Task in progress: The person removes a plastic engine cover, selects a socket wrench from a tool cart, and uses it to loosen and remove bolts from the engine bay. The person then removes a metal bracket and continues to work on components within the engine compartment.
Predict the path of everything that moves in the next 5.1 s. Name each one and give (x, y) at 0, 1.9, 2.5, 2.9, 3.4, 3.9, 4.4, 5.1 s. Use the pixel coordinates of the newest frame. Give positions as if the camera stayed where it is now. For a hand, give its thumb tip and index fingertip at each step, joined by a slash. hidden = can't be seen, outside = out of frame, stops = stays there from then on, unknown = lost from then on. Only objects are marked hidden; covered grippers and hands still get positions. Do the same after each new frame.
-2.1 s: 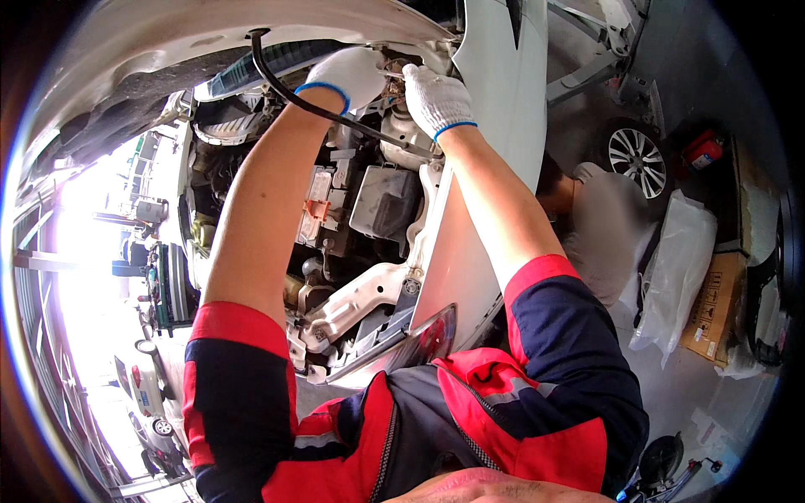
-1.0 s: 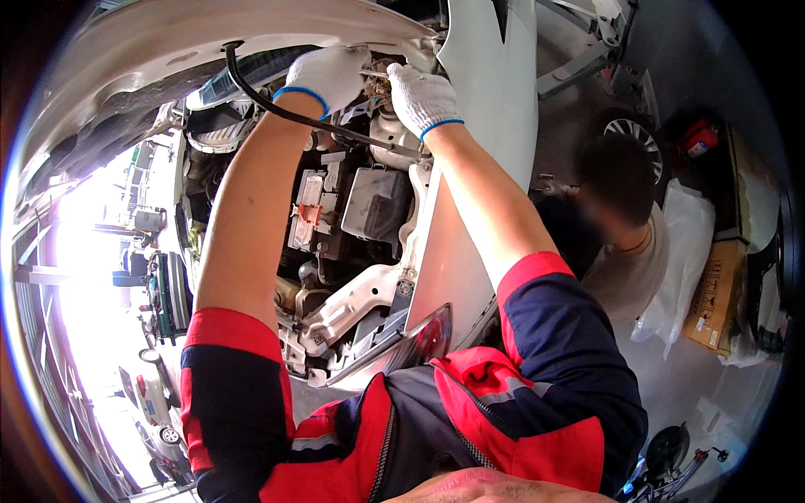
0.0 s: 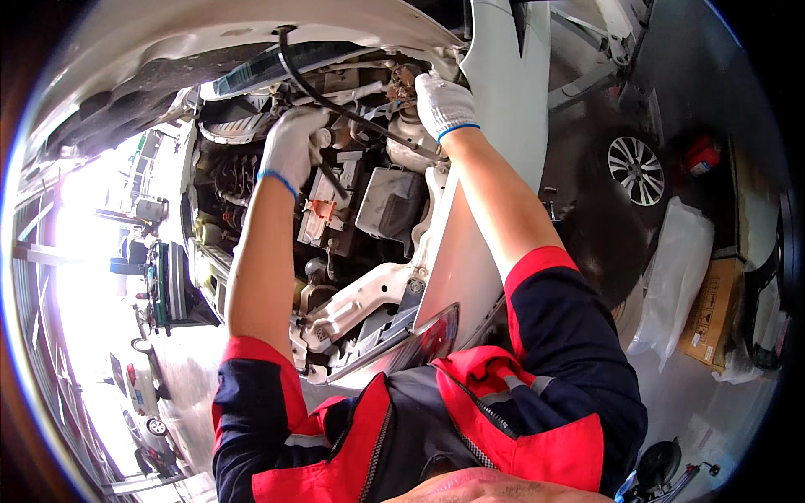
ratchet socket wrench with dark handle: (326, 170) (372, 135) (396, 72) (404, 77) (398, 76) (399, 76) (369, 126) (407, 79)
left hand: (329, 115)/(327, 117) (400, 86)/(389, 85) (395, 73)/(376, 66) (407, 82)/(392, 76) (405, 80)/(385, 78) (393, 74)/(390, 67) (392, 92)/(393, 92) (387, 77)/(379, 74)
right hand: (432, 89)/(432, 90) (426, 95)/(436, 82) (421, 87)/(430, 86) stops

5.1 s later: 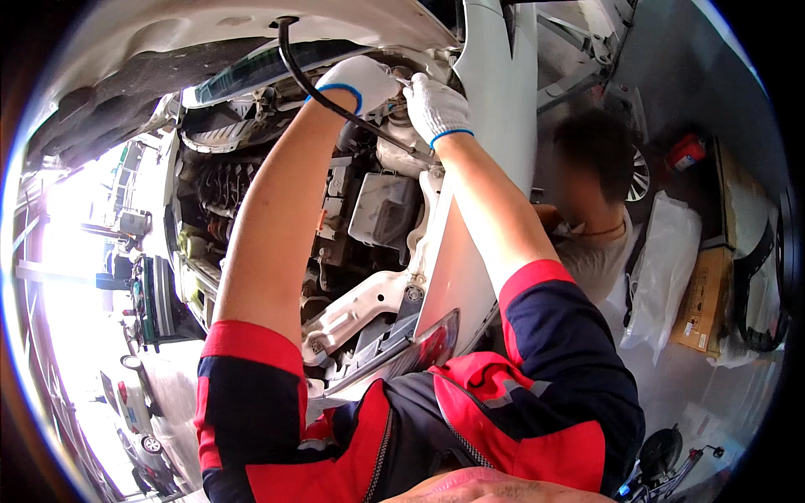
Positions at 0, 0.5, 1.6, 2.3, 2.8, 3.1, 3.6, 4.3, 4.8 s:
ratchet socket wrench with dark handle: (398, 80) (388, 78) (350, 126) (388, 74) (344, 126) (347, 126) (365, 128) (332, 125) (342, 128)
left hand: (378, 78)/(369, 76) (374, 79)/(363, 81) (376, 85)/(369, 91) (378, 78)/(371, 76) (369, 83)/(365, 87) (372, 76)/(365, 75) (400, 65)/(396, 78) (379, 74)/(369, 71) (376, 74)/(367, 76)

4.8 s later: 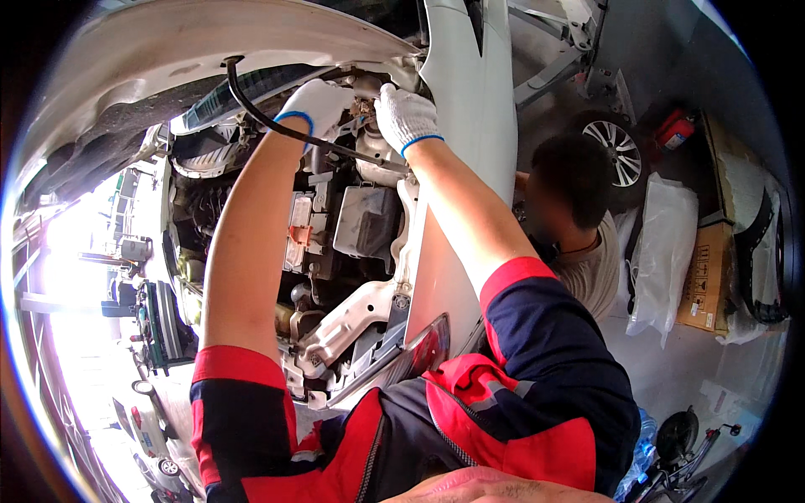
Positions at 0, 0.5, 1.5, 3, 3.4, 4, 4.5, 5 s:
ratchet socket wrench with dark handle: (317, 146) (325, 149) (349, 84) (343, 146) (316, 153) (329, 153) (325, 149) (316, 151)
left hand: (342, 90)/(334, 93) (353, 108)/(343, 114) (344, 99)/(345, 85) (355, 106)/(345, 107) (360, 103)/(348, 103) (359, 111)/(350, 113) (355, 95)/(354, 89) (345, 104)/(350, 97)
right hand: (381, 104)/(391, 102) (374, 105)/(389, 105) (353, 94)/(351, 88) (353, 96)/(346, 88) (353, 96)/(349, 86) (354, 99)/(348, 92) (360, 97)/(359, 92) (359, 102)/(359, 97)

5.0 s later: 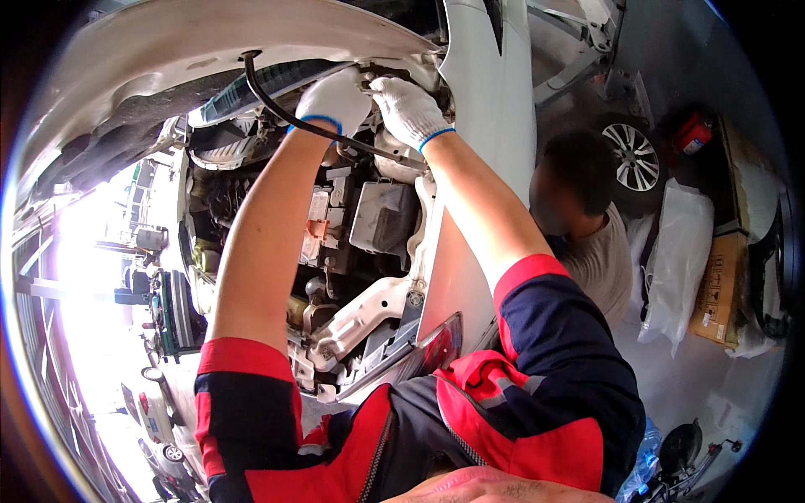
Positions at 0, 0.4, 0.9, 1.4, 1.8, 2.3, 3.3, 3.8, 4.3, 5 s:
ratchet socket wrench with dark handle: (333, 146) (328, 153) (360, 145) (353, 147) (359, 125) (394, 119) (404, 118) (384, 104) (373, 77) (369, 78)
left hand: (363, 100)/(368, 92) (352, 98)/(351, 94) (390, 90)/(385, 99) (369, 177)/(355, 164) (348, 254)/(338, 242) (362, 311)/(346, 300) stops
right hand: (377, 97)/(377, 92) (375, 96)/(374, 91) (383, 95)/(382, 89) (360, 114)/(341, 107) (366, 99)/(371, 99) (388, 96)/(390, 98) (387, 102)/(395, 94) (383, 97)/(387, 93) (382, 87)/(390, 84) (383, 86)/(391, 82)

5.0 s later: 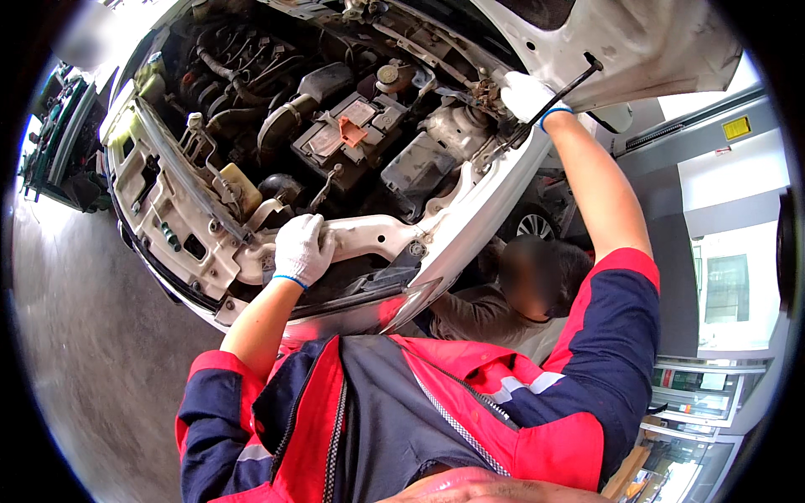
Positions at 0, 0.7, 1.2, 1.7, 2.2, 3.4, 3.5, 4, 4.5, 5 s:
ratchet socket wrench with dark handle: (499, 79) (502, 66) (490, 124) (493, 81) (494, 91) (493, 117) (495, 74) (501, 122) (487, 105) (503, 68)
right hand: (505, 94)/(505, 95) (507, 91)/(507, 88) (502, 110)/(500, 110) (503, 96)/(502, 94) (502, 102)/(497, 98) (504, 110)/(505, 107) (508, 96)/(506, 92) (505, 101)/(500, 100) (506, 105)/(505, 103) (505, 89)/(507, 87)

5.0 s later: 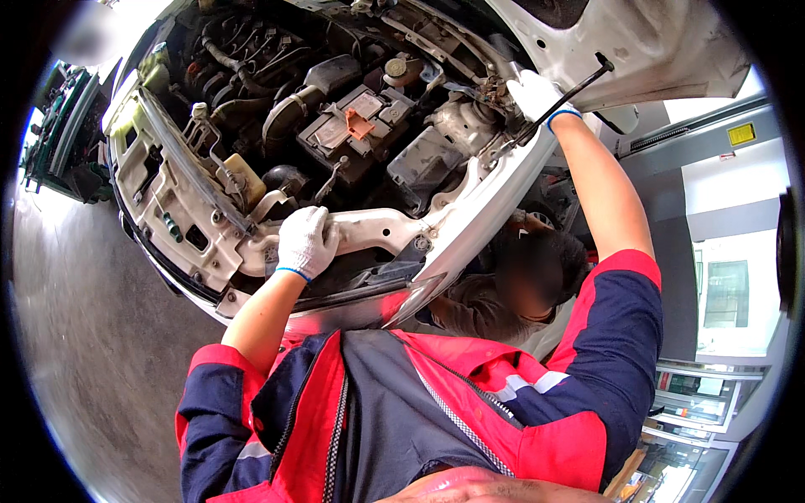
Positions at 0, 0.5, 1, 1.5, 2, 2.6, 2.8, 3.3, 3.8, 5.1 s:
ratchet socket wrench with dark handle: (512, 65) (505, 83) (501, 124) (496, 115) (510, 63) (500, 121) (512, 62) (495, 96) (494, 117) (510, 64)
right hand: (513, 86)/(515, 85) (517, 98)/(513, 94) (511, 111)/(507, 108) (512, 103)/(510, 101) (513, 87)/(512, 83) (514, 113)/(511, 112) (511, 87)/(514, 84) (510, 99)/(509, 98) (510, 106)/(505, 104) (516, 85)/(511, 84)

